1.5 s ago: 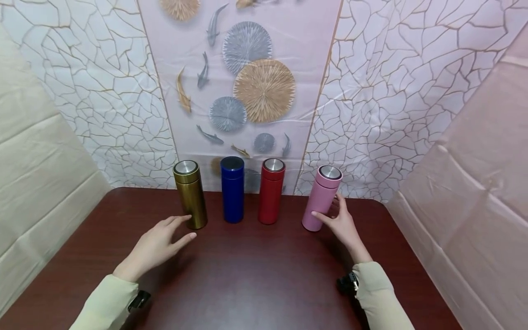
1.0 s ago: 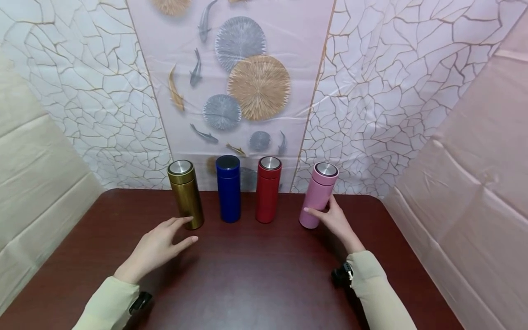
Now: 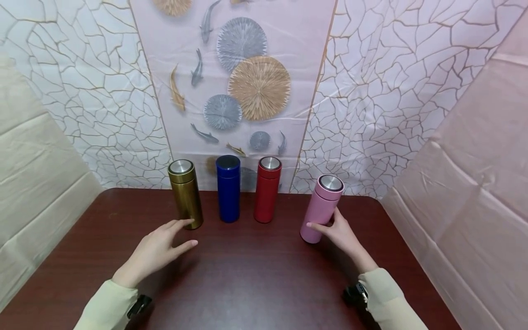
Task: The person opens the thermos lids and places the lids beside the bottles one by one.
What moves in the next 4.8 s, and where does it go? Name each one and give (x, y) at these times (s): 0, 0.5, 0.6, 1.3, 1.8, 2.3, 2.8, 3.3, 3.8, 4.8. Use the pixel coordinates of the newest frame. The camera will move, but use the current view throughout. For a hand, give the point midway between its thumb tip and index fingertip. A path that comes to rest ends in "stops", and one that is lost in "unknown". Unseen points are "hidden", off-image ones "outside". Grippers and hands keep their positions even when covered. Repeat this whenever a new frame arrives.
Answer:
pink thermos bottle: (318, 216) (319, 220) (317, 221) (307, 226) (291, 229) (283, 234) (276, 241) (273, 249) (269, 266) (266, 262)
pink thermos lid: (329, 187) (328, 191) (326, 193) (304, 202) (270, 217) (259, 226) (251, 233) (244, 244) (238, 265) (233, 263)
left hand: (202, 229) (204, 231) (205, 231) (210, 225) (210, 217) (219, 219) (241, 233) (254, 246) (255, 265) (248, 260)
right hand: (320, 213) (319, 217) (318, 219) (307, 225) (294, 228) (286, 234) (279, 240) (274, 247) (267, 264) (265, 260)

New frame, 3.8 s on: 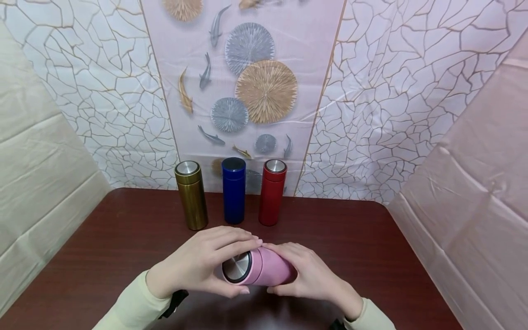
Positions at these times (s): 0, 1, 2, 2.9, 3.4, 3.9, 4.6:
pink thermos bottle: (273, 269) (270, 264) (268, 248) (275, 244) (274, 249) (273, 251) (267, 249)
pink thermos lid: (243, 266) (238, 264) (238, 245) (245, 245) (244, 251) (241, 252) (234, 247)
left hand: (260, 266) (252, 262) (250, 238) (261, 246) (249, 254) (250, 256) (239, 243)
right hand: (271, 266) (269, 262) (272, 245) (286, 240) (282, 245) stops

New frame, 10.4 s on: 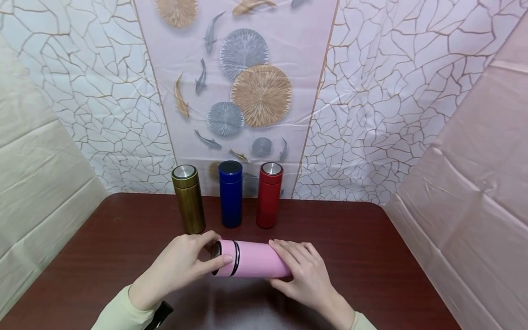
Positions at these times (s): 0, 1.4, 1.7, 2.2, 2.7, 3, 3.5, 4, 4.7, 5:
pink thermos bottle: (262, 260) (263, 258) (264, 259) (264, 258) (264, 257) (266, 256) (272, 251) (274, 248) stops
pink thermos lid: (225, 258) (225, 253) (223, 257) (223, 256) (220, 256) (215, 259) (204, 250) (188, 239) (160, 223) (155, 223)
left hand: (232, 251) (234, 255) (233, 257) (233, 255) (229, 253) (223, 252) (214, 246) (197, 238) (170, 222) (165, 222)

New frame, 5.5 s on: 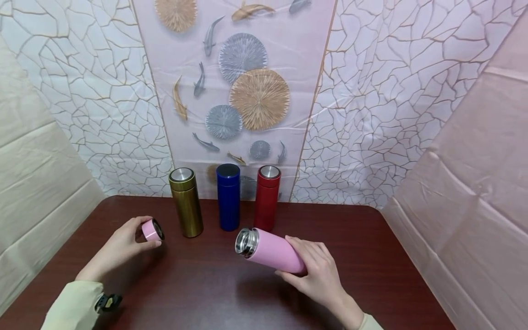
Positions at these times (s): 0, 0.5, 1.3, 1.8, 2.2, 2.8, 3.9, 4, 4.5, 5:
pink thermos bottle: (275, 251) (274, 250) (277, 248) (278, 249) (280, 247) (286, 236) (326, 217) (329, 217) (337, 223) (345, 227)
pink thermos lid: (153, 232) (155, 236) (149, 235) (147, 235) (145, 235) (143, 235) stops
left hand: (164, 229) (165, 234) (158, 233) (155, 235) stops
right hand: (286, 253) (285, 252) (288, 250) (290, 251) (292, 248) (297, 237) (330, 220) (332, 220) (341, 222) (350, 224)

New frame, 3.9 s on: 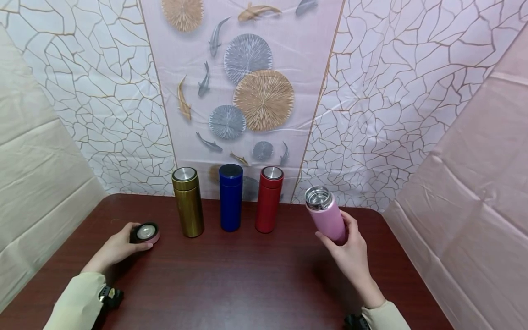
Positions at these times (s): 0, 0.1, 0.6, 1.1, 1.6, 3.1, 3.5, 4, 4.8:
pink thermos bottle: (328, 219) (332, 219) (340, 225) (347, 229) (353, 229) (358, 229) stops
pink thermos lid: (146, 234) (146, 234) (145, 232) (144, 232) (144, 232) (141, 228) stops
left hand: (153, 234) (154, 234) (153, 233) (153, 234) (153, 234) (147, 228) (139, 221) (155, 202) (188, 215)
right hand: (333, 222) (335, 222) (344, 224) (352, 227) (357, 227) (372, 224) (389, 223) (370, 220) (340, 224)

